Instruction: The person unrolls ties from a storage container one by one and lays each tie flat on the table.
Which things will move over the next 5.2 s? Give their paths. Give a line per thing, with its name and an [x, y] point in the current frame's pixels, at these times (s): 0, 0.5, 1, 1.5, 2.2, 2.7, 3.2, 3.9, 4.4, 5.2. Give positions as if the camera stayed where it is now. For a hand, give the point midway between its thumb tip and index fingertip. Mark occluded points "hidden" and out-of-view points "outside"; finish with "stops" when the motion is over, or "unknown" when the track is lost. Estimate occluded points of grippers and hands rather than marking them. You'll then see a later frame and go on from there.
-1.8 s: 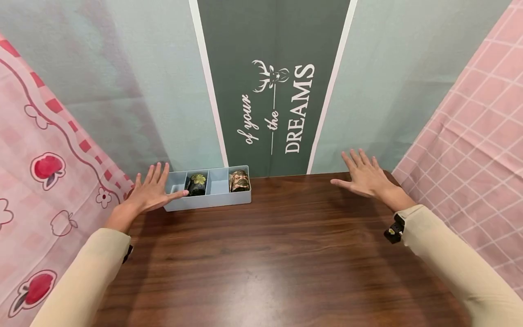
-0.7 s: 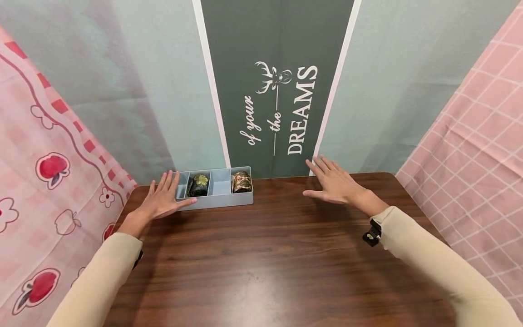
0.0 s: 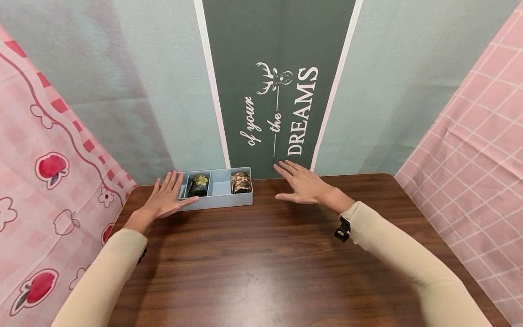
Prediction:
beige floral patterned tie: [241, 183] [241, 183] [241, 183] [241, 183] [240, 183] [240, 184] [240, 183] [240, 182] [242, 180] [264, 183]
right hand: [281, 182] [265, 180] [254, 177] [244, 177] [239, 182] [241, 186] [243, 182] [244, 180] [246, 174] [270, 175]

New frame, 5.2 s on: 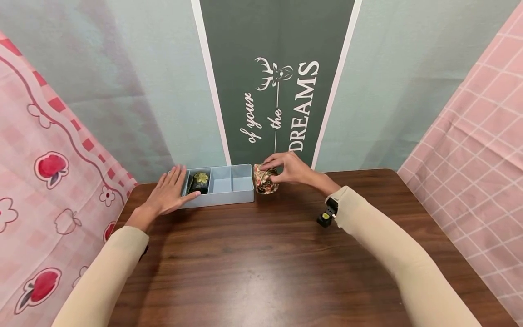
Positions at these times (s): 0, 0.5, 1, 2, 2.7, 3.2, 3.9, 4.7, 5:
beige floral patterned tie: [265, 181] [285, 192] [300, 207] [306, 225] stops
left hand: [194, 180] [206, 180] unknown
right hand: [270, 173] [291, 186] [306, 202] [312, 221] stops

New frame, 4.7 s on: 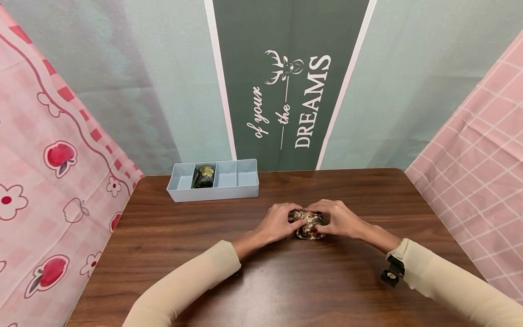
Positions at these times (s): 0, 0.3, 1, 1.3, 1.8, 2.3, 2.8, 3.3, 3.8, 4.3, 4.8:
left hand: [310, 217] [305, 219] [304, 232] [306, 231] [305, 232] [299, 231] [299, 230] [314, 228] [316, 231] [311, 231] [304, 230]
right hand: [316, 220] [319, 220] [321, 228] [321, 224] [327, 223] [341, 221] [342, 224] [338, 222] [338, 223] [343, 224] [351, 221]

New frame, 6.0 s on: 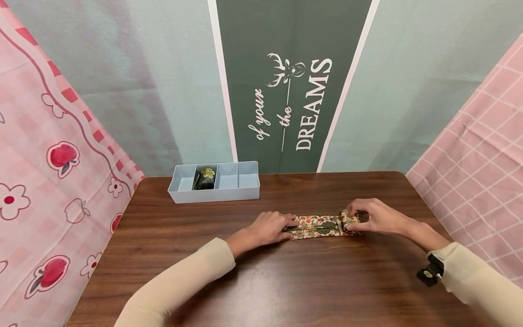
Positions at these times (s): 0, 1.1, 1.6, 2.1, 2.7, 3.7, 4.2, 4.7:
left hand: [303, 232] [320, 231] [317, 232] [313, 232] [306, 232] [309, 231] [326, 229] [325, 229]

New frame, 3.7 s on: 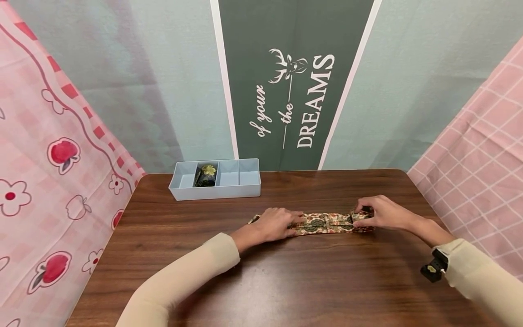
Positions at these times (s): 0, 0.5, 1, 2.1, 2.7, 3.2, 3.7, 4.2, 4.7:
left hand: [310, 229] [327, 227] [326, 227] [311, 227] [310, 227] [313, 225] [328, 224] [327, 226] [321, 227]
right hand: [362, 222] [363, 221] [363, 220] [372, 220] [376, 221] [369, 221] stops

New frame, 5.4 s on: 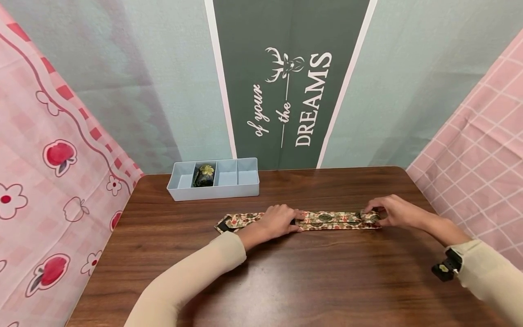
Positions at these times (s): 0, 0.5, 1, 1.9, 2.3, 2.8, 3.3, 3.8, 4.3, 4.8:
left hand: [311, 225] [311, 226] [318, 222] [322, 224] [318, 224] [313, 223] [309, 223] [309, 222] [322, 221] [325, 223]

